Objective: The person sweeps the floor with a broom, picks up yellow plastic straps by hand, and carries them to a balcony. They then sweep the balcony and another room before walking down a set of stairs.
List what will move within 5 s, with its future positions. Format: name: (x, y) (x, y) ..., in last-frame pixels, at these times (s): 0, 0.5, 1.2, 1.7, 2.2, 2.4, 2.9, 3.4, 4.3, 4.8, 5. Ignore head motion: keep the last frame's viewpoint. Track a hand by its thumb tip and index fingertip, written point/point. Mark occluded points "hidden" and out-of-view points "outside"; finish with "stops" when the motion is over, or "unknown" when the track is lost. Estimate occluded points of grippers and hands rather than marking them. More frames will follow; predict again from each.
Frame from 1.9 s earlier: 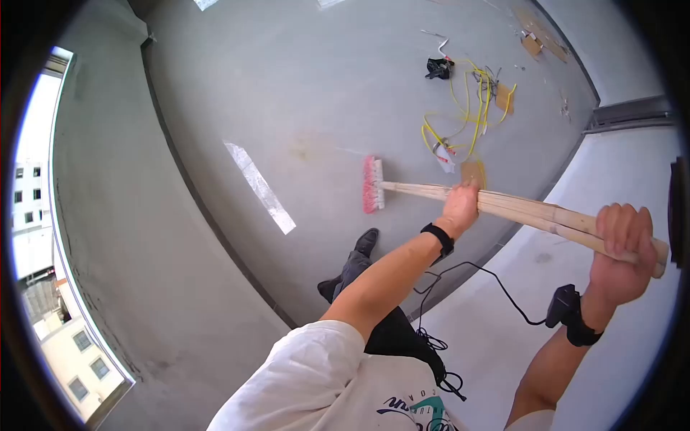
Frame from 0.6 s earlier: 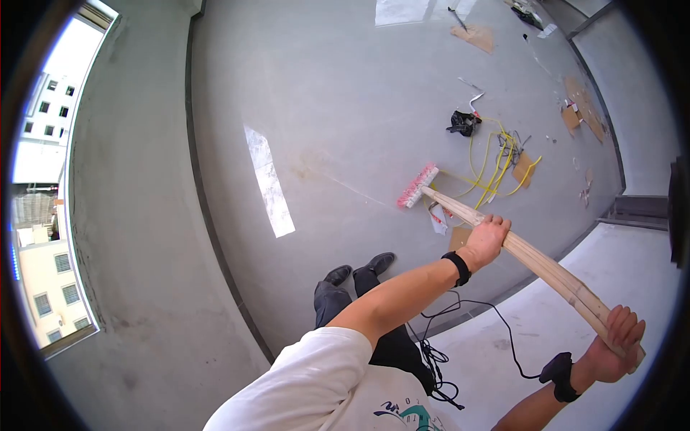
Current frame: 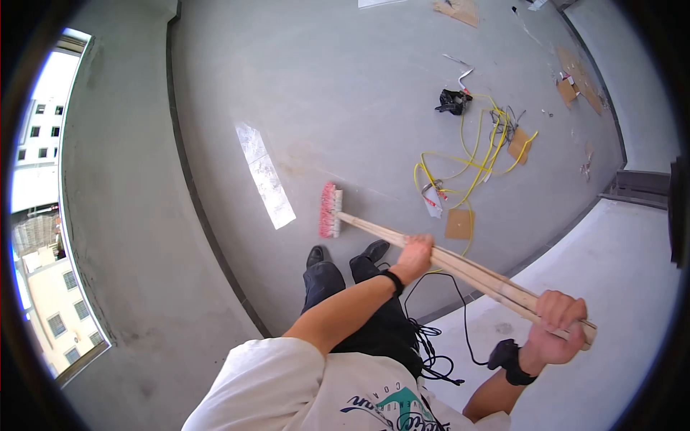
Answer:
wooden broom with pink bristles: (423, 248) (408, 153) (269, 83) (281, 56) (204, 91) (244, 67) (280, 30) (148, 122) (160, 24) outside outside
tangle of yellow plastic straps: (477, 162) (400, 90) (476, 153) stops
small white plastic container: (432, 201) (358, 152) (434, 202) stops
left hand: (427, 254)/(430, 246) (452, 185)/(455, 169) (319, 110)/(321, 104) (339, 85)/(337, 71) (217, 107)/(218, 103) (273, 91)/(276, 85) (343, 77)/(347, 64) (196, 136)/(198, 127) (178, 39)/(179, 37) outside outside

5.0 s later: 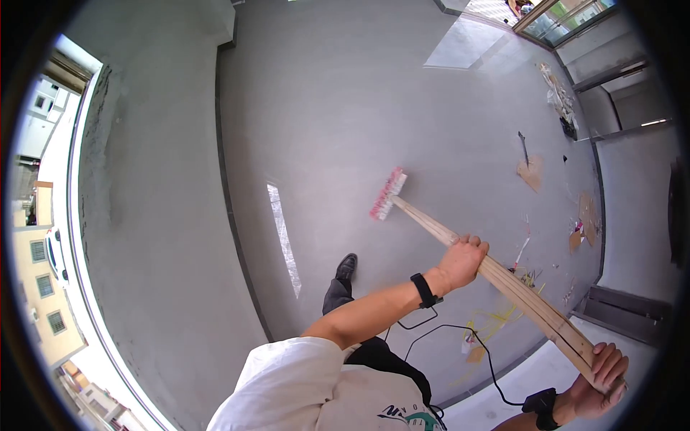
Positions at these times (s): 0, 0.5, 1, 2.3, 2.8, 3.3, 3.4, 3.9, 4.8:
wooden broom with pink bristles: (474, 259) (362, 246) (503, 284) (395, 393) (388, 375) (398, 342) (427, 320) (435, 354) (450, 389)
left hand: (473, 262)/(480, 253) (354, 245)/(355, 240) (486, 279)/(492, 275) (349, 304)/(347, 297) (355, 297)/(352, 288) (296, 248)/(296, 246) (302, 246)/(302, 243) (316, 229)/(315, 226) outside
right hand: (622, 379)/(607, 381) (480, 296)/(470, 301) (602, 354)/(587, 360) outside outside (348, 403)/(342, 406) (375, 382)/(368, 388) (366, 428)/outside outside

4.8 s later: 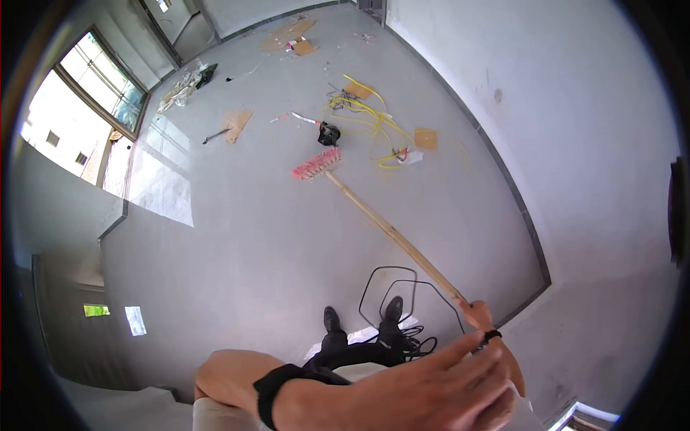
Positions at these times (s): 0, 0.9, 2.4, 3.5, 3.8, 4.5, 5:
wooden broom with pink bristles: (388, 228) (456, 164) (478, 205) (494, 220) (477, 204) (510, 203) (514, 218)
tangle of yellow plastic straps: (375, 121) (414, 100) (364, 105) stops
flat square cardboard piece: (426, 138) (458, 117) (431, 118) stops
small white plastic container: (411, 157) (435, 108) (395, 103) stops
left hand: (497, 403)/(499, 390) (585, 271)/(580, 257) (366, 340)/(367, 342) (372, 351)/(376, 349) (380, 351)/(381, 351) (401, 345)/(401, 347) (398, 284)/(393, 287)
right hand: (464, 303)/(475, 315) (489, 215)/(494, 230) (554, 256)/(563, 264) (567, 266)/(575, 271) (529, 233)/(534, 237) (576, 263)/(581, 275) (562, 275)/(568, 287)

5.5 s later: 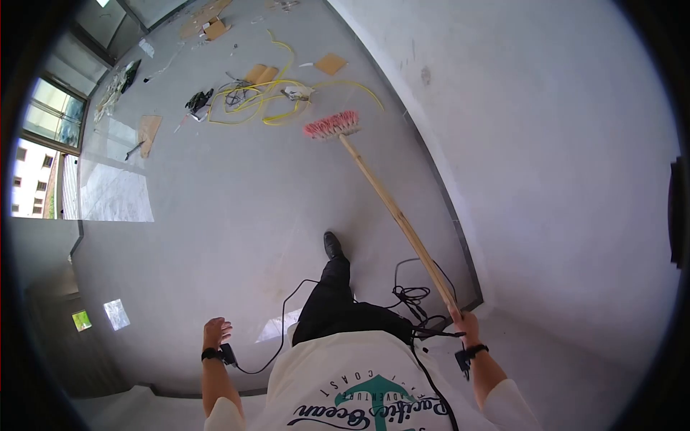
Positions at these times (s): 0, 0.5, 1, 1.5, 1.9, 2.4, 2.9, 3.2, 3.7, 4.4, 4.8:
wooden broom with pink bristles: (395, 211) (446, 270) (447, 200) (460, 310) (458, 234) (414, 88) (427, 165) (396, 103) (346, 43) (315, 55) (279, 36)
tangle of yellow plastic straps: (262, 99) (262, 99) (262, 99) (262, 99) (262, 99) (305, 55) (270, 67) (270, 67) (251, 51) (250, 83) (222, 56)
small crumpled black plastic bag: (198, 101) (198, 101) (198, 101) (198, 101) (198, 101) (198, 101) (198, 101) (198, 101) (198, 101) (198, 101) (196, 51)
flat square cardboard piece: (330, 64) (319, 51) stops
folded brown cardboard piece: (261, 75) (261, 75) (261, 75) (261, 75) (261, 75) (261, 75) (261, 75) (261, 75) (249, 9) (213, 67) (213, 67)
small white plastic container: (298, 93) (298, 93) (298, 93) (298, 93) (298, 93) (298, 93) (298, 93) (306, 55) outside (224, 47) (224, 47)
bundle of gray wires: (237, 95) (237, 95) (237, 95) (237, 95) (237, 95) (237, 95) (237, 95) (237, 95) (246, 42) (235, 55) (216, 55)
left hand: (221, 319)/(223, 319) (211, 275)/(213, 276) (251, 233)/(249, 233) (261, 234)/(258, 235) (228, 295)/(226, 295) (204, 223)/(204, 227) (230, 256)/(232, 261) (232, 210)/(234, 217) (230, 205)/(231, 214) (264, 289)/(269, 293) (298, 299)/(300, 303)
right hand: (452, 310)/(460, 323) (488, 361)/(493, 375) (482, 300)/(483, 316) (467, 403)/(466, 416) (484, 321)/(488, 334) (449, 142)/(458, 156) (504, 240)/(515, 254) (464, 148)/(478, 161) (422, 84)/(435, 93) (372, 70)/(386, 77) (352, 56)/(367, 65)

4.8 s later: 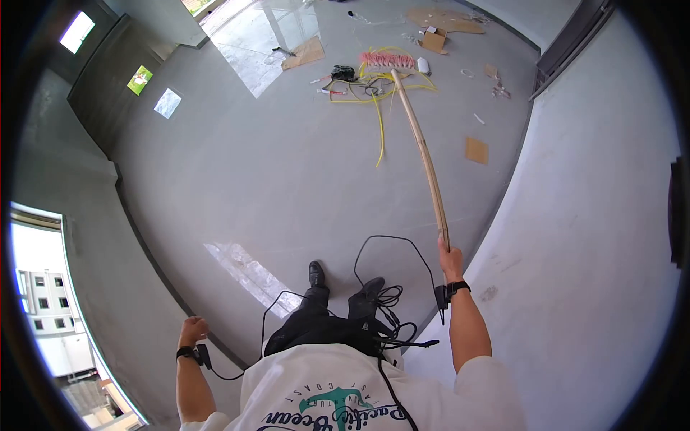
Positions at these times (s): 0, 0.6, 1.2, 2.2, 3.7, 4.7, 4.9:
wooden broom with pink bristles: (422, 143) (387, 297) (345, 141) (328, 189) (280, 97) (226, 93) (227, 92)
tangle of yellow plastic straps: (377, 92) (348, 88) (336, 79) (318, 64) (307, 48) (367, 84) (367, 84)
small crumpled black plastic bag: (344, 73) (316, 73) (308, 76) (294, 63) (284, 34) (343, 57) (343, 57)
bundle of gray wires: (372, 86) (341, 84) (332, 84) (370, 80) stops
left hand: (201, 319)/(203, 319) (199, 290)/(203, 292) (175, 304)/(178, 305) (176, 291)/(180, 293) (139, 180)/(142, 184) (127, 212)/(129, 215) (131, 213)/(134, 216)
right hand: (440, 239)/(443, 255) (387, 402)/(391, 418) (365, 196)/(378, 215) (351, 273)/(363, 286) (289, 156)/(302, 173) (233, 133)/(247, 145) (230, 137)/(244, 146)

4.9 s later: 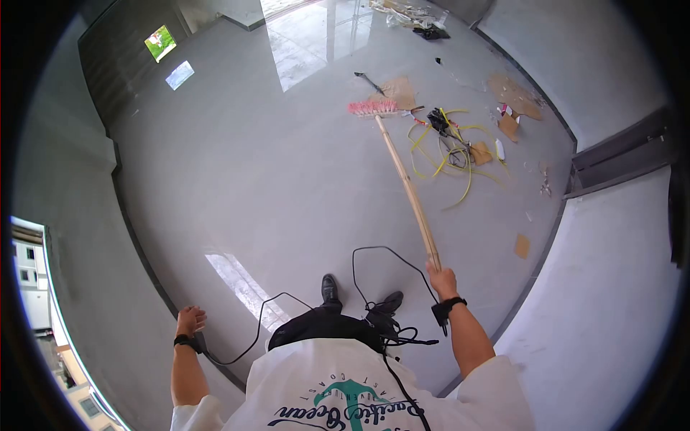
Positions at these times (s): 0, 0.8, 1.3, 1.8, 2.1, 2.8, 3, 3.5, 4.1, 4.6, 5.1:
wooden broom with pink bristles: (408, 181) (375, 192) (392, 178) (409, 152) (430, 148) (435, 285) (493, 238) (484, 300) (542, 276) (552, 329) (559, 377)
tangle of yellow plastic straps: (444, 154) (444, 154) (444, 154) (444, 154) (444, 154) (444, 154) (444, 154) (444, 154) (444, 154) (601, 240) (613, 278)
left hand: (196, 308)/(199, 309) (178, 300)/(181, 302) (174, 232)/(177, 238) (219, 123)/(218, 128) (330, 59)/(329, 62) (339, 88)/(336, 90) (431, 114)/(426, 115) (536, 262)/(533, 261) (546, 252)/(545, 248) (541, 352)/(542, 355) (559, 382)/(561, 386)
right hand: (428, 266)/(437, 278) (396, 265)/(404, 281) (411, 275)/(416, 295) (412, 224)/(415, 244) (433, 245)/(437, 254) (389, 382)/(386, 387) (467, 318)/(465, 322) (447, 396)/(444, 398) (519, 339)/(516, 344) (557, 375)/(554, 382) (609, 386)/(601, 392)

